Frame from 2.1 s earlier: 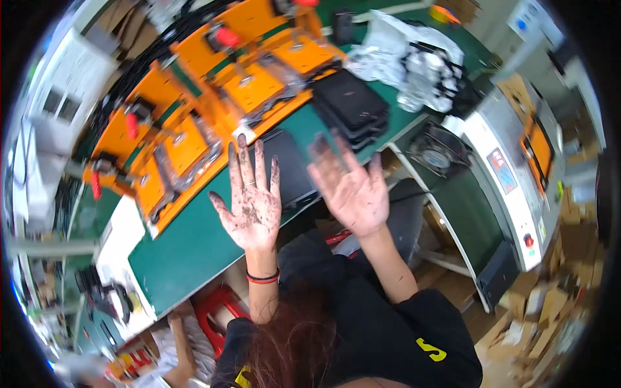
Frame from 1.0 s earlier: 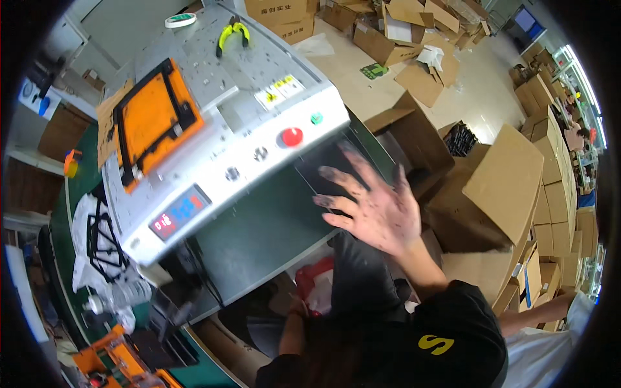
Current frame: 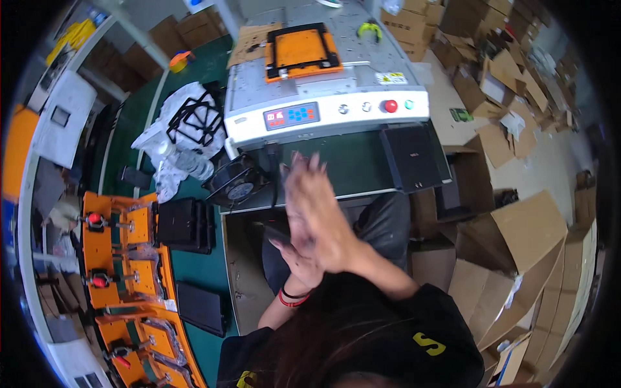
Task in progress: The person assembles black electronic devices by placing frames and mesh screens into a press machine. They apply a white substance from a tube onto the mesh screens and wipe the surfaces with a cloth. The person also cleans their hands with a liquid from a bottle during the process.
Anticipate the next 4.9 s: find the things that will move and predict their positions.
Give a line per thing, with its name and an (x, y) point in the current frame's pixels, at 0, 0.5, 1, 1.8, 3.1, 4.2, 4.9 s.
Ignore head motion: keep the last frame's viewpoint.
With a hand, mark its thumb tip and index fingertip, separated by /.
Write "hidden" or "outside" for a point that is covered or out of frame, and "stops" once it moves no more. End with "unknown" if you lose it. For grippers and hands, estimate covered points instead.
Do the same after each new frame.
black rectangular plastic frame: (301, 50) (301, 50) (299, 35) (437, 116) (417, 144) (259, 154) (216, 171)
black rectangular plastic frame: hidden hidden hidden hidden (507, 288) (468, 69) (283, 45)
left hand: (279, 238)/(290, 174) (276, 38)/(240, 41) (261, 26)/(271, 24) (392, 98)/(426, 90) (404, 140)/(431, 118) (196, 182)/(261, 109) (163, 203)/(207, 139)
right hand: (303, 247)/(295, 175) (410, 75)/(418, 61) (313, 28)/(328, 24) (471, 155)/(490, 144) (511, 293)/(516, 290) (487, 112)/(487, 92) (315, 71)/(313, 39)

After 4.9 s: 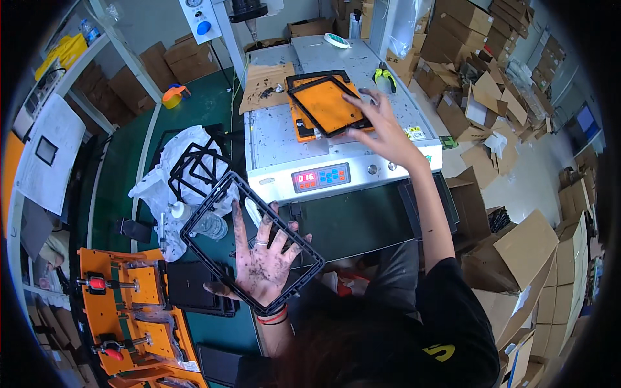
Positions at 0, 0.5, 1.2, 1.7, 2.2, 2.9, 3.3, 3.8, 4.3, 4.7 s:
black rectangular plastic frame: (252, 242) (252, 244) (290, 237) (349, 229) (349, 233) (349, 240) (357, 232) (351, 233) (360, 233) (297, 281)
black rectangular plastic frame: (327, 105) (326, 105) (318, 87) stops
black tablet back panel with logo: (434, 206) (434, 206) (434, 206) (434, 206) (434, 206) (430, 208) (437, 215) (373, 234) (359, 229) (296, 278)
left hand: (204, 287)/(237, 205) (201, 291)/(236, 207) (223, 269)/(282, 192) (290, 270)/(341, 186) unknown
right hand: (348, 130)/(348, 95) (336, 132)/(333, 105) (446, 166)/(455, 146) (427, 170)/(438, 146) (434, 174)/(457, 148) (425, 237)/(459, 191) (455, 258)/(482, 195) (382, 285)/(458, 214) (362, 292)/(413, 212) (360, 255)/(340, 203)

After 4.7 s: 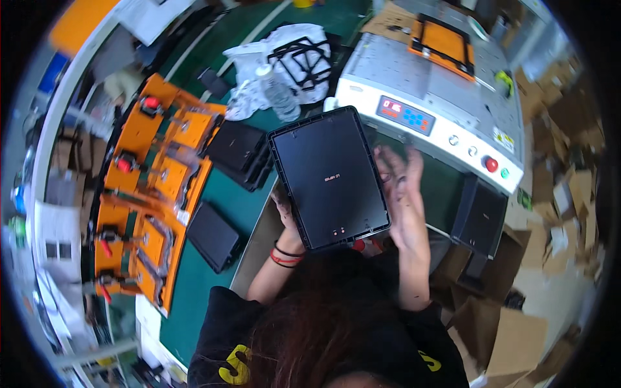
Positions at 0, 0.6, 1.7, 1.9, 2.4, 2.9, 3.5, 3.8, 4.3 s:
black rectangular plastic frame: (329, 178) (247, 219) (188, 242) (183, 245) (183, 239) (182, 224) (207, 177) (206, 168) (212, 188)
black tablet back panel with logo: (330, 178) (248, 217) (191, 241) (185, 245) (185, 238) (183, 223) (212, 174) (211, 166) (216, 188)
toggle clamp lever with red handle: (124, 165) (124, 165) (124, 165) (124, 165) (124, 165) (124, 165) (124, 165) (124, 162) (90, 134)
left hand: (271, 195)/(321, 160) (224, 224)/(226, 207) (177, 250)/(178, 237) (175, 253)/(169, 243) (174, 247)/(167, 237) (168, 238)/(164, 229) (167, 202)/(152, 205) (126, 155)/(113, 146) (89, 126)/(83, 126)
right hand: (400, 185)/(409, 141) (270, 218)/(291, 162) (203, 252)/(189, 200) (200, 254)/(181, 208) (203, 251)/(181, 202) (223, 229)/(233, 188) (227, 169)/(257, 127) (223, 161)/(240, 126) (228, 180)/(239, 157)

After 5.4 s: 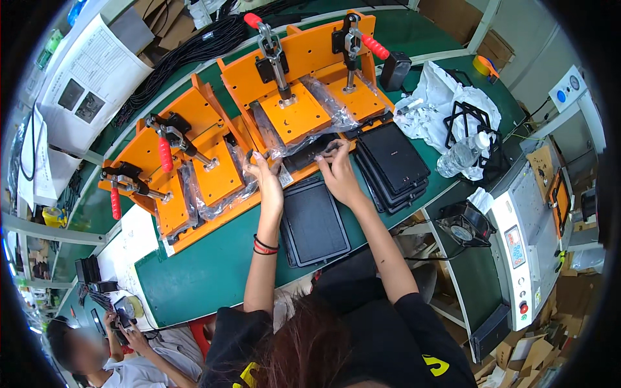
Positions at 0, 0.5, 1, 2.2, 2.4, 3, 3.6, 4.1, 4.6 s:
black rectangular plastic frame: (305, 147) (301, 148) (301, 142) (336, 165) (365, 194) (359, 214) (316, 223) stops
black tablet back panel with logo: (305, 149) (301, 149) (301, 143) (336, 165) (364, 194) (359, 214) (316, 222) stops
clear plastic bottle with white nozzle cap: (462, 155) (462, 155) (462, 155) (462, 155) (462, 155) (462, 155) (462, 155) (462, 155) (496, 139)
left hand: (252, 155)/(245, 150) (258, 143)/(254, 145) (268, 135)/(274, 134) (250, 113)/(262, 107) (245, 119)/(236, 119) (318, 55)/(319, 45) (297, 187)/(286, 163) (372, 227)/(388, 221) (391, 227)/(407, 218)
right hand: (320, 158)/(330, 144) (316, 146)/(332, 135) (311, 140)/(330, 131) (348, 177)/(367, 169) (391, 222)/(413, 208) (388, 246)/(411, 231) (317, 261)/(336, 249) (462, 153)/(506, 139) (472, 143)/(524, 119)

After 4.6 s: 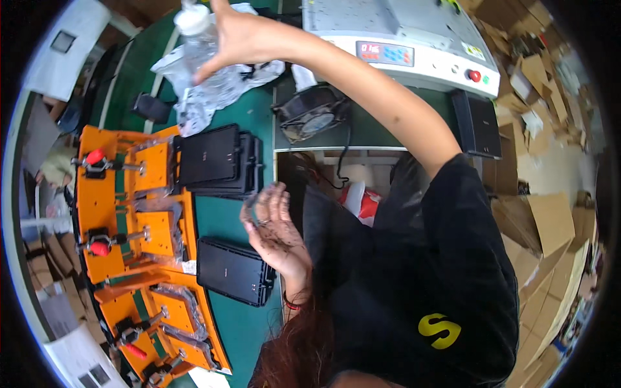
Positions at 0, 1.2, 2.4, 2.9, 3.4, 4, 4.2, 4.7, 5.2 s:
clear plastic bottle with white nozzle cap: (202, 50) (353, 217) (454, 175) (474, 164) (472, 171) (434, 188) stops
left hand: (244, 223)/(252, 194) (356, 169)/(376, 175) (387, 177)/(405, 180) (400, 167)/(413, 173) (401, 173)/(404, 173) (396, 169)/(396, 174) (398, 169)/(399, 174) (413, 177)/(418, 181) (416, 184)/(422, 183)
right hand: (197, 84)/outside (409, 216)/(368, 239) (464, 178)/(448, 167) (466, 170)/(468, 158) (467, 178)/(467, 168) (452, 189)/(431, 181) stops

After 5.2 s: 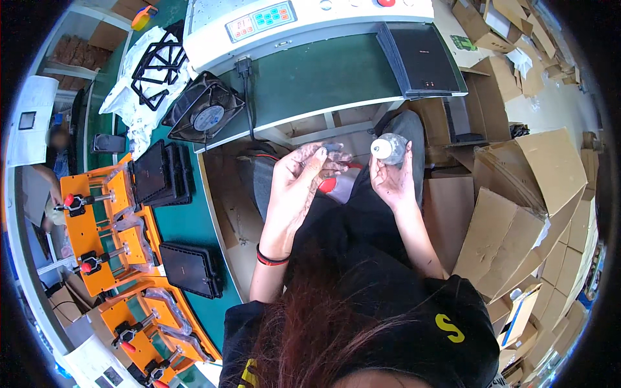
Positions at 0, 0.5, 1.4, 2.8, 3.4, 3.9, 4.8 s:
clear plastic bottle with white nozzle cap: (390, 149) (388, 150) (386, 150) (382, 152) (375, 150) (380, 150) (365, 159)
left hand: (320, 152)/(332, 148) (327, 161)/(336, 157) (321, 161)/(327, 165) (289, 152)/(310, 153) (294, 151)/(304, 159) (295, 142)/(310, 147) (270, 153)/(288, 155)
right hand: (411, 145)/(384, 141) (410, 145)/(381, 143) (408, 144)/(379, 143) (403, 145)/(375, 145) (395, 142)/(368, 144) (400, 143)/(373, 145) (390, 147)/(355, 152)

